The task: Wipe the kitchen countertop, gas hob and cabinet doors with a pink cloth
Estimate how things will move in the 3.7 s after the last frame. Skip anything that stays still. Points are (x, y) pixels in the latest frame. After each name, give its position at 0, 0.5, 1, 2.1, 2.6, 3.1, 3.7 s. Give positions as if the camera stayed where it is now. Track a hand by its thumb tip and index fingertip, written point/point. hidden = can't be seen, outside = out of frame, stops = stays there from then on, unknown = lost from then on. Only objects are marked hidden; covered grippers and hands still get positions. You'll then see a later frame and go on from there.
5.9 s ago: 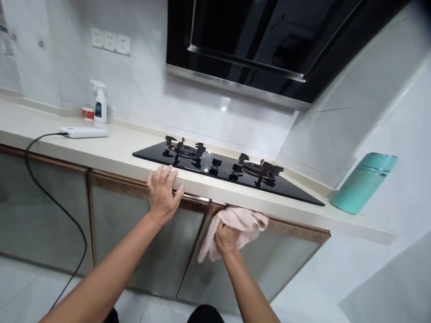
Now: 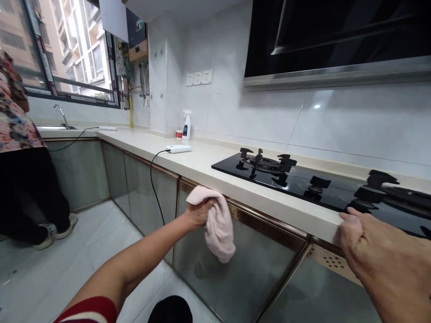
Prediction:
pink cloth: (215, 220) (182, 199) (205, 213) (252, 291) (341, 260) (318, 261) (297, 262)
left hand: (214, 204)/(218, 196) (182, 190)/(185, 182) (221, 222)/(217, 205) (258, 280)/(265, 274) (225, 237)/(220, 221) (228, 238)/(224, 221) (240, 242)/(231, 222)

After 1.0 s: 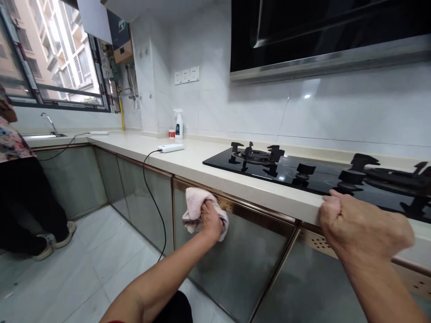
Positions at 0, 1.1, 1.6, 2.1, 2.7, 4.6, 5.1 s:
pink cloth: (201, 210) (249, 280) (327, 241) (308, 245) (289, 248) hidden (314, 322)
left hand: (217, 217)/(212, 201) (253, 269)/(260, 262) (220, 231)/(214, 216) (224, 232)/(219, 216) (236, 235)/(226, 216) (260, 253)/(258, 230) (259, 255)/(262, 233)
right hand: (336, 204)/(330, 203) (251, 279)/(260, 263) (285, 255)/(299, 237) unknown

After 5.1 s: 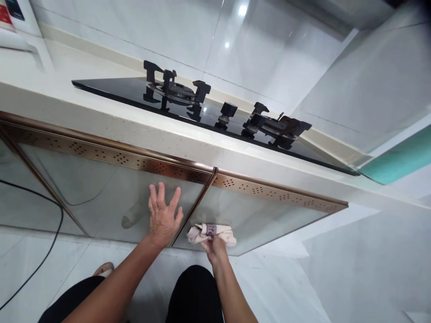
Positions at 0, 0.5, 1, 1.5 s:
pink cloth: (211, 234) (280, 199) (167, 205) (176, 235)
left hand: (177, 208)/(180, 189) (175, 210)/(177, 192) (140, 208)/(140, 187) (167, 223)/(152, 201)
right hand: (212, 226)/(211, 230) (264, 197)/(291, 196) (168, 214)/(162, 204) (188, 226)/(189, 214)

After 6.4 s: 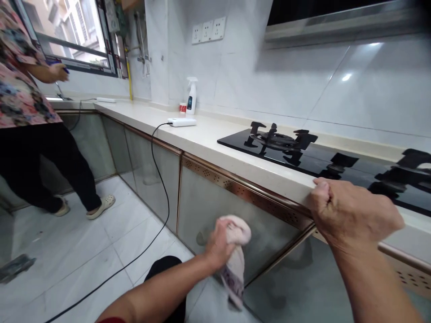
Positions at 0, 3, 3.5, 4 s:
pink cloth: (234, 251) (174, 206) (187, 203) (203, 200)
left hand: (231, 245)/(231, 223) (173, 201)/(171, 200) unknown

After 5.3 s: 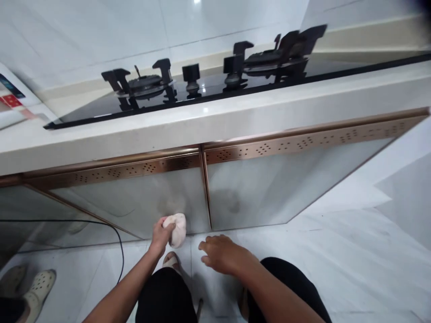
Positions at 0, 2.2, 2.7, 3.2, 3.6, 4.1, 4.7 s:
pink cloth: (176, 228) hidden hidden (223, 211) (249, 201) (272, 190) (311, 171)
left hand: (173, 224)/(171, 221) (195, 189)/(189, 177) (194, 188)/(188, 173) stops

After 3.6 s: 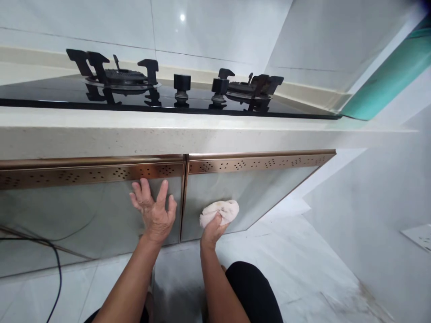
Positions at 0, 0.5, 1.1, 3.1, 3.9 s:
pink cloth: (220, 212) (240, 202) (271, 187) (251, 220) (210, 228)

